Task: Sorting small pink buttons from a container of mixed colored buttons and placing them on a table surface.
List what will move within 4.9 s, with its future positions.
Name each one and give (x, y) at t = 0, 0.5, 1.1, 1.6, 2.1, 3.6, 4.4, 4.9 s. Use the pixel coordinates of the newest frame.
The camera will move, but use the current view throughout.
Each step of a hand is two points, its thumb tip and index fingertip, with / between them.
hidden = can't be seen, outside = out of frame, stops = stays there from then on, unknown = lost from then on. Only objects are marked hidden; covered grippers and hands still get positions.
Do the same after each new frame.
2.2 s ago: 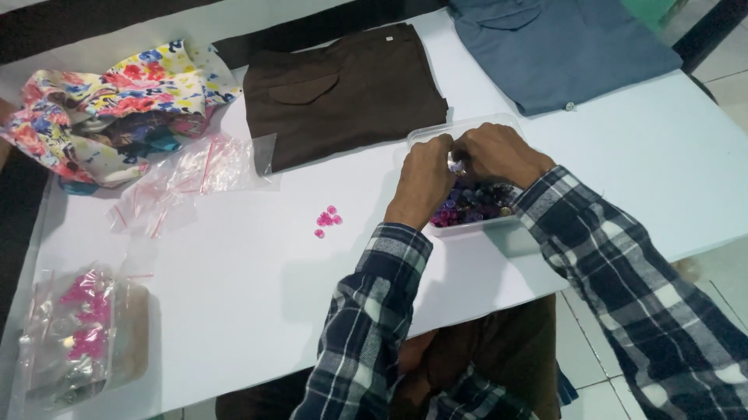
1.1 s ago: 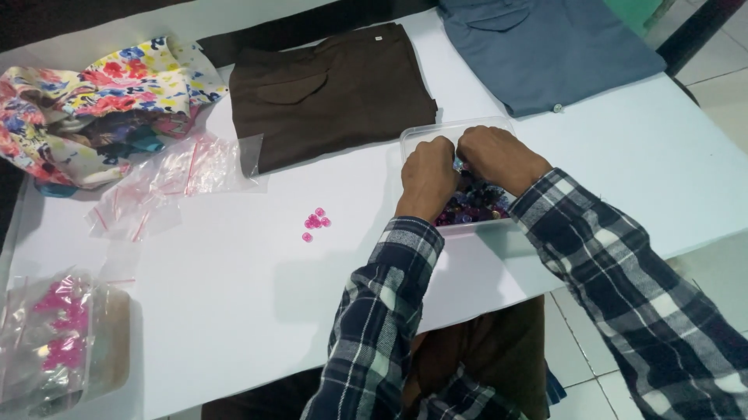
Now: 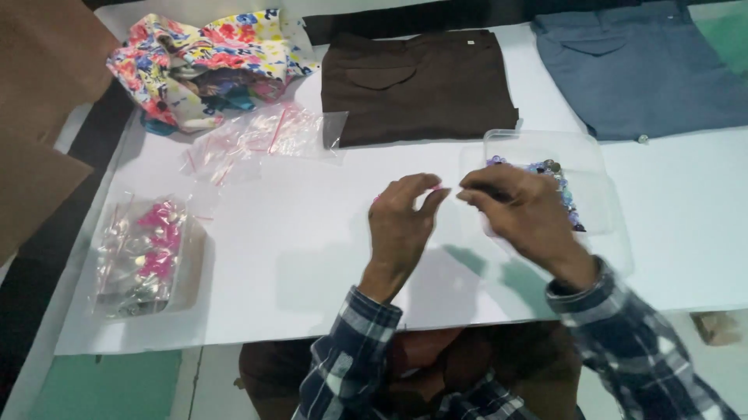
small clear zip bag: (206, 203) (206, 203) hidden hidden (236, 179) (293, 214) (360, 235) (364, 235)
single small pink button: (439, 187) (374, 208) (372, 211) hidden hidden hidden hidden hidden
left hand: (445, 189)/(438, 183) (376, 213)/(374, 205) (377, 219)/(368, 203) (271, 227)/(258, 205) (250, 213)/(240, 187) (251, 223)/(265, 221) (328, 228)/(339, 227) (337, 225)/(344, 222)
right hand: (468, 194)/(460, 180) (385, 212)/(381, 204) (388, 210)/(391, 194) (264, 204)/(261, 189) (264, 194)/(256, 181) (289, 226)/(309, 191) (379, 244)/(375, 240) (377, 249)/(382, 246)

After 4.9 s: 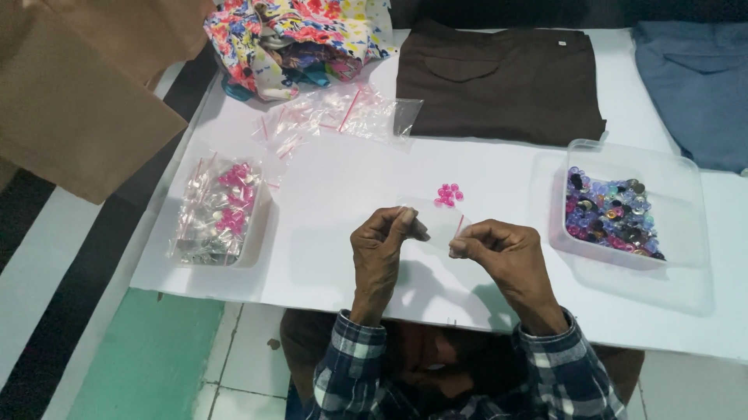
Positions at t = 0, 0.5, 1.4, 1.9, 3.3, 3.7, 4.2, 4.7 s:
small clear zip bag: (431, 225) (477, 218) (455, 191) (444, 192) (418, 184) (431, 181) (437, 193) (423, 188)
left hand: (411, 211)/(416, 210) (469, 245)/(465, 247) (435, 224)/(440, 195) (416, 202)/(431, 199) (399, 180)/(404, 164) (414, 174)/(418, 169) (435, 168)/(435, 165) (412, 167)/(416, 163)
right hand: (448, 241)/(452, 239) (460, 251)/(456, 248) (457, 229)/(444, 220) (453, 212)/(441, 206) (462, 201)/(454, 191) (470, 189)/(467, 174) (446, 181)/(437, 162) (458, 201)/(455, 187)

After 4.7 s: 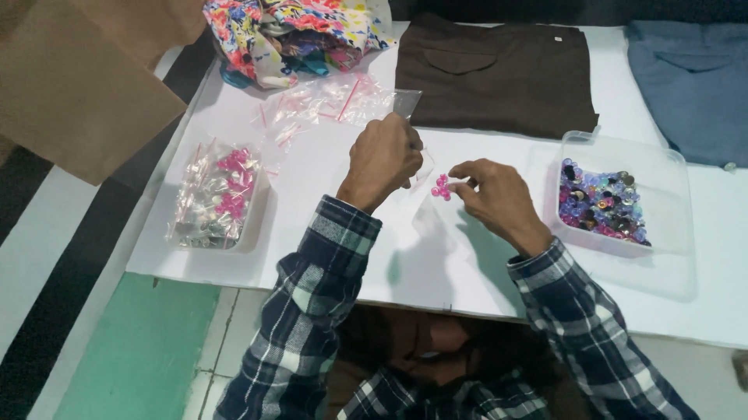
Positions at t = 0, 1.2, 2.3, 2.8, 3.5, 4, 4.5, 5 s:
small clear zip bag: (422, 173) (436, 185) (416, 183) (411, 184) (421, 186) (426, 189) (408, 186) (413, 192)
bunch of small pink buttons: (442, 188) (442, 188) (442, 188) (442, 188) (418, 199) (425, 200) (407, 199) (414, 202)
left hand: (412, 151)/(415, 148) (436, 155)/(437, 160) (403, 153)/(414, 157) (402, 157)/(411, 164) (414, 160)/(421, 164) (424, 160)/(426, 158) (392, 159)/(406, 161) (401, 163)/(417, 165)
right hand: (455, 186)/(453, 173) (444, 167)/(439, 153) (454, 185)/(454, 176) (452, 163)/(446, 153) (458, 171)/(457, 159) (428, 169)/(421, 159) (435, 196)/(433, 186) (425, 178)/(420, 166)

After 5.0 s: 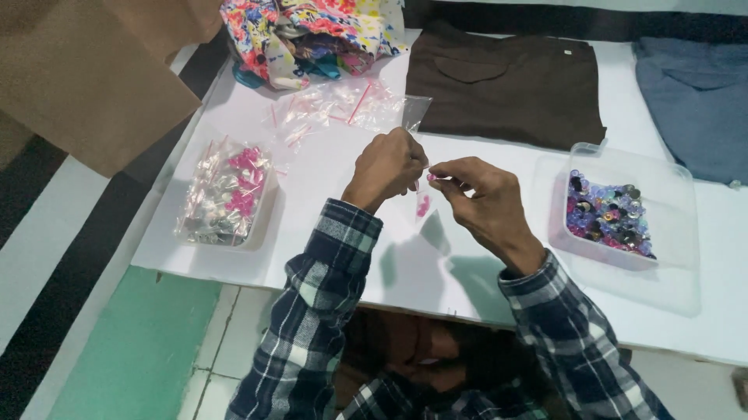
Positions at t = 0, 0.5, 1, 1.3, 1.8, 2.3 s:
small clear zip bag: (422, 197) (434, 200) (435, 195) (436, 205) (420, 202) (292, 194)
bunch of small pink buttons: (423, 207) (436, 212) (435, 203) (434, 213) (418, 212) (300, 209)
left hand: (411, 168)/(427, 171) (421, 177)/(431, 176) (436, 184)/(445, 179) (435, 191)/(444, 185) (428, 188)/(423, 188) (271, 175)/(271, 174)
right hand: (435, 184)/(430, 171) (444, 171)/(435, 157) (445, 180)/(447, 169) (440, 185)/(442, 181) (428, 198)/(427, 181) (312, 201)/(314, 186)

